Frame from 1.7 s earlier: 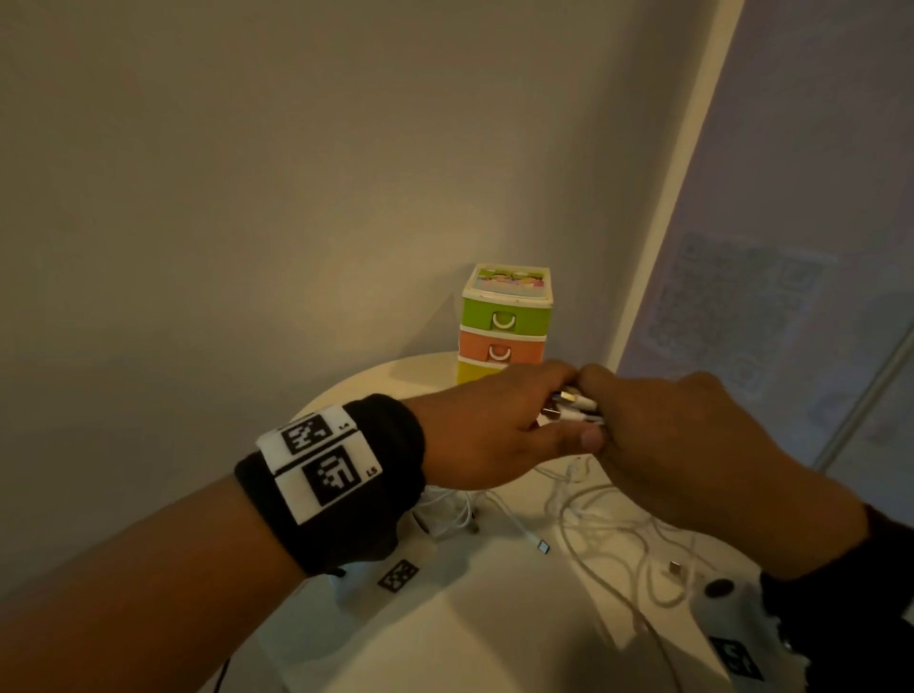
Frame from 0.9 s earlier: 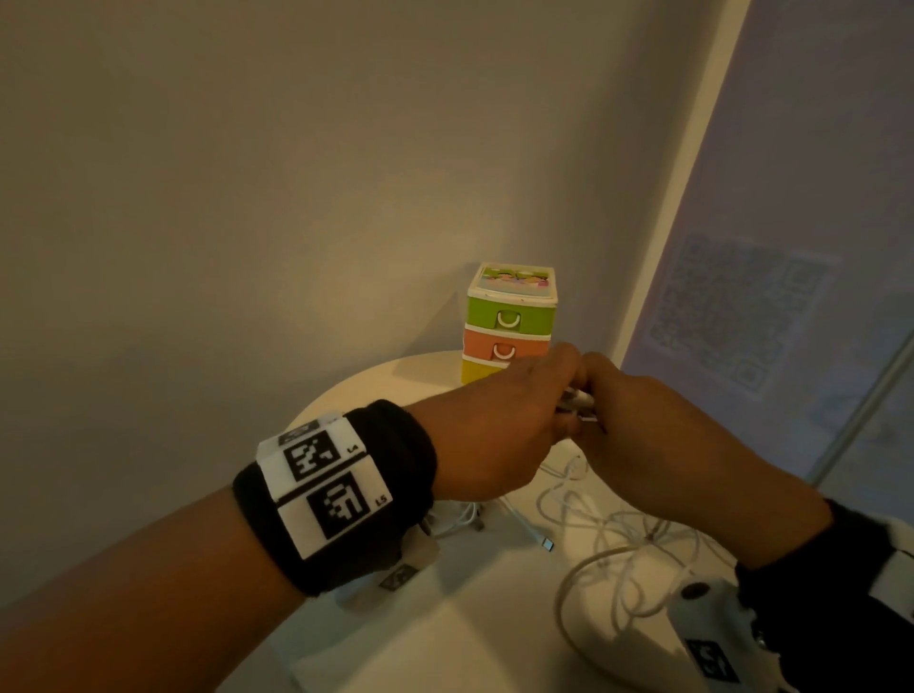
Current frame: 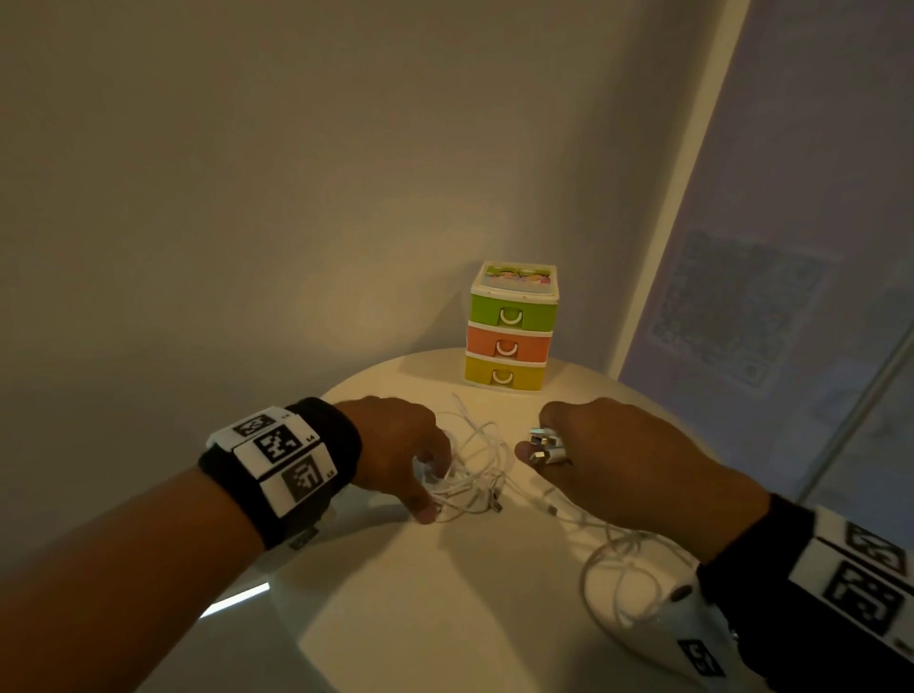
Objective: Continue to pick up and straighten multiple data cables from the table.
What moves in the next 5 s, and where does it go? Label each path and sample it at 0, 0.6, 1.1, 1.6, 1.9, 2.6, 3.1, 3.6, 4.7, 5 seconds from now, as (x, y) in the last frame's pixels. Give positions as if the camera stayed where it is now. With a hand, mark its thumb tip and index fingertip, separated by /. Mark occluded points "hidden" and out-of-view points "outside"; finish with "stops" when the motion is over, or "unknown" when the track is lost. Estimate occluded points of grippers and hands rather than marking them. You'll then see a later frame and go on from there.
bunch of white data cables: (546, 447) (528, 408) (511, 378) (540, 364) (633, 315) (534, 363) (631, 315) (590, 389) (608, 363) (576, 344)
left hand: (441, 522)/(443, 474) (468, 413)/(463, 423) (500, 392)/(502, 387) (510, 374)/(518, 378) (440, 370)/(453, 385) (514, 364)/(523, 361) (514, 347)/(517, 368) (517, 369)/(519, 383) (508, 363)/(502, 353) (556, 365)/(540, 313)
right hand: (517, 440)/(546, 439) (510, 428)/(514, 407) (500, 387)/(506, 368) (536, 369)/(538, 378) (591, 290)/(604, 352) (511, 379)/(519, 378) (643, 321)/(647, 310) (593, 385)/(591, 374) (567, 354)/(598, 377) (534, 336)/(533, 361)

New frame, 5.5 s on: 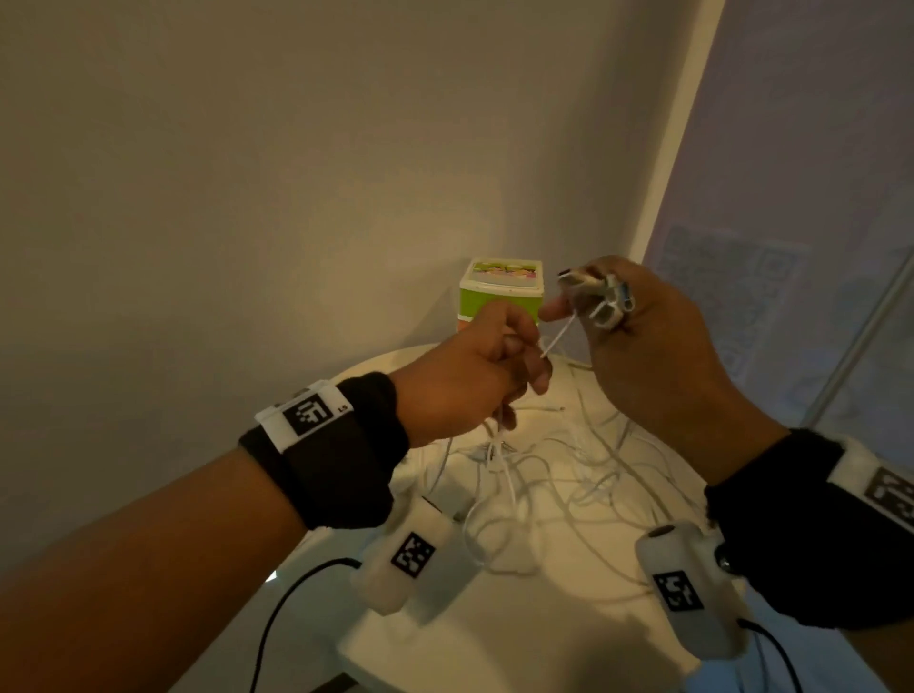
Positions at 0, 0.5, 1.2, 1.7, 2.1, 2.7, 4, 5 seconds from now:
bunch of white data cables: (603, 297) (551, 370) (590, 368) (624, 342) (773, 292) (541, 385) (596, 360) (549, 298)
white data cable: hidden hidden (421, 448) (421, 448) (421, 448) (421, 448) (384, 451) (488, 271)
left hand: (534, 358)/(535, 341) (530, 335)/(523, 370) (520, 356)/(528, 361) (498, 331)/(491, 346) (424, 301)/(433, 329) (531, 336)/(539, 351) (404, 364)/(416, 371) (489, 227)/(479, 258)
right hand: (576, 303)/(556, 300) (541, 375)/(534, 357) (560, 360)/(543, 307) (627, 345)/(632, 327) unknown

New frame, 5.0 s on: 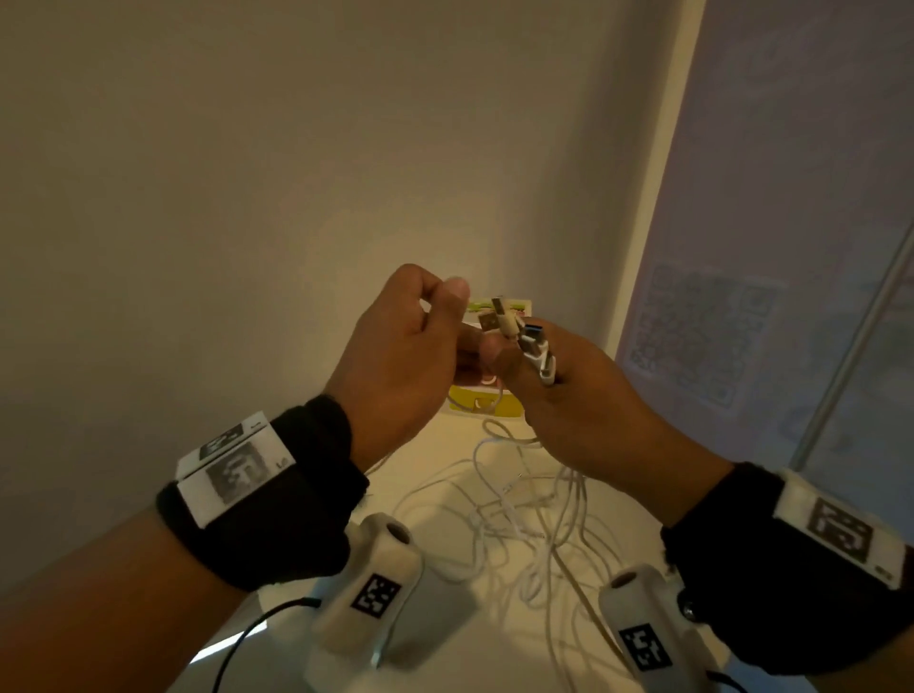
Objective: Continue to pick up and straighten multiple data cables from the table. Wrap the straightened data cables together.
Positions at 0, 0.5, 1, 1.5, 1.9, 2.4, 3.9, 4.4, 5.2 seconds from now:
bunch of white data cables: (524, 343) (576, 309) (593, 319) (491, 360) (486, 462) (496, 333) (512, 347) (497, 381) (532, 361)
white data cable: (457, 326) (513, 387) (438, 430) hidden hidden hidden hidden hidden hidden
left hand: (467, 280)/(459, 307) (542, 387)/(517, 359) (417, 404)/(397, 443) (528, 349)/(514, 337) (522, 352)/(510, 380) (535, 362)/(471, 286) (473, 387)/(427, 419) (459, 350)/(453, 380) (512, 389)/(512, 400)
right hand: (488, 333)/(472, 351) (539, 282)/(512, 322) (552, 298)/(568, 339) (452, 411)/(434, 387) (442, 415)/(458, 347) (445, 350)/(433, 374) (468, 336)/(476, 354) (454, 384)/(469, 423) (514, 315)/(491, 335)

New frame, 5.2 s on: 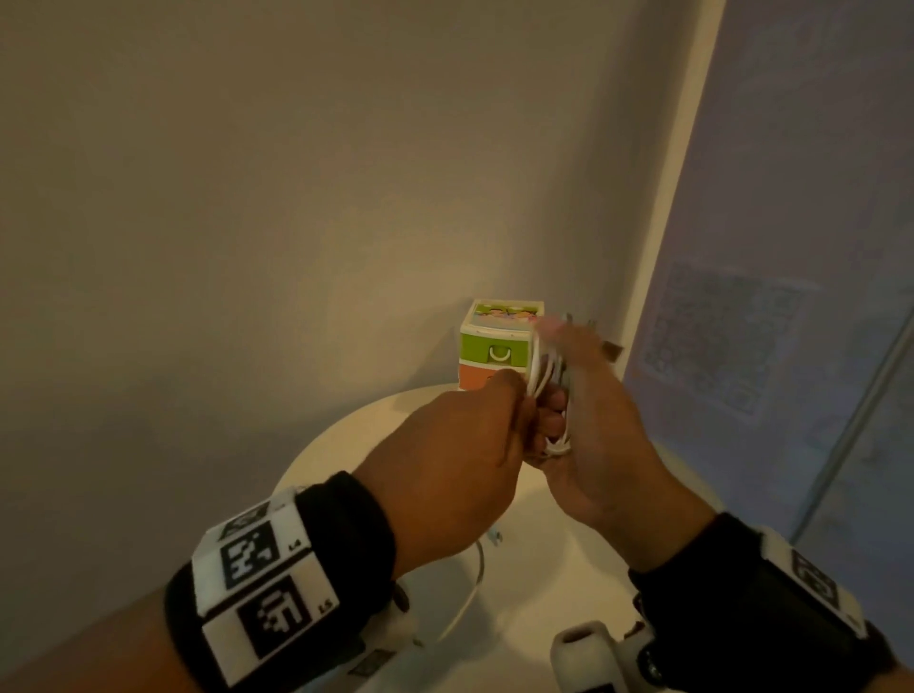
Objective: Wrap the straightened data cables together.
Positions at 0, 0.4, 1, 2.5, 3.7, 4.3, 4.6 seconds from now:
bunch of white data cables: (553, 379) (591, 359) (577, 357) (590, 352) (647, 353) (726, 350) (674, 343)
left hand: (530, 409)/(530, 420) (536, 430)/(543, 415) (501, 429)/(473, 460) (557, 397)/(583, 360) (534, 441)/(539, 462) (411, 425)/(421, 437) (450, 528)/(467, 469)
right hand: (533, 328)/(507, 348) (547, 335)/(532, 330) (534, 345)/(530, 369) (522, 329)/(485, 350) (591, 316)/(603, 326) (675, 306)/(682, 323) (620, 311)/(634, 321)

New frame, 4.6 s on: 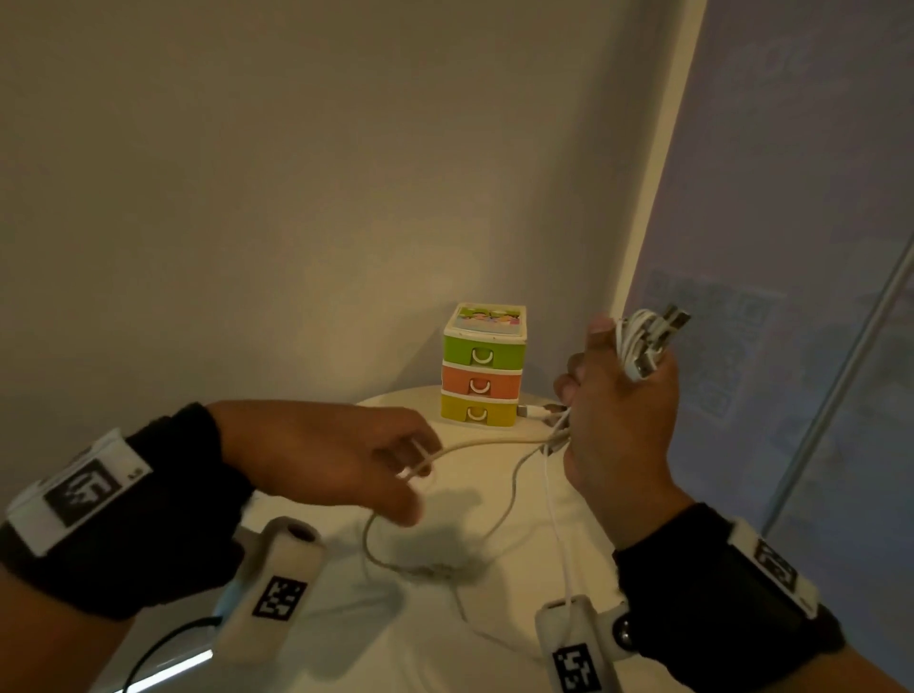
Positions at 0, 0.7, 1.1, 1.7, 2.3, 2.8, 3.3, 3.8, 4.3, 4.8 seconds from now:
bunch of white data cables: (643, 346) (640, 340) (556, 353) (515, 394) (557, 393) (559, 392) (565, 382) (577, 383) (582, 376) (550, 387)
left hand: (429, 520)/(448, 466) (544, 408)/(547, 404) (507, 386)/(507, 419) (532, 432)/(535, 455) (465, 357)/(467, 370) (505, 355)/(514, 337) (531, 378)/(557, 351) (497, 430)/(496, 432) (476, 431)/(484, 412) (492, 392)/(488, 382)
right hand: (594, 315)/(608, 325) (592, 318)/(597, 316) (517, 334)/(513, 333) (446, 456)/(456, 415) (507, 392)/(517, 420) (520, 361)/(489, 388) (533, 353)/(476, 351) (560, 349)/(544, 356) (547, 346)/(544, 364) (515, 358)/(502, 360)

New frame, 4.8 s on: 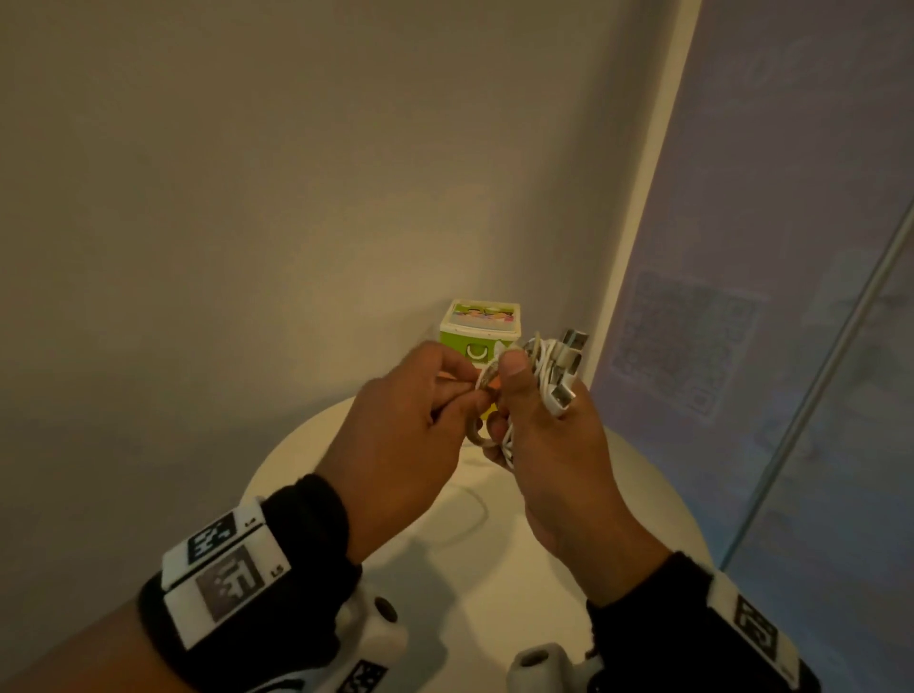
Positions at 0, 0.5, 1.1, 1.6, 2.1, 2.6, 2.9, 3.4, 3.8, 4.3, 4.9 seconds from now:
bunch of white data cables: (546, 379) (530, 396) (548, 384) (540, 376) (558, 374) (556, 368) (623, 344) (571, 374) (559, 383) (529, 386) (435, 395)
left hand: (490, 383)/(486, 373) (505, 433)/(514, 410) (458, 377)/(496, 390) (491, 358)/(487, 347) (518, 357)/(544, 328) (508, 386)/(494, 360) (503, 463)/(527, 473) (495, 387)/(527, 371) (510, 374)/(524, 370) (474, 408)/(499, 401) (476, 376)/(481, 361)
right hand: (513, 351)/(499, 353) (488, 379)/(483, 352) (504, 381)/(511, 399) (511, 359)/(500, 336) (538, 348)/(500, 327) (520, 342)/(503, 340) (594, 307)/(597, 326) (538, 342)/(527, 346) (530, 352)/(527, 337) (495, 366)/(489, 348) (418, 439)/(414, 391)

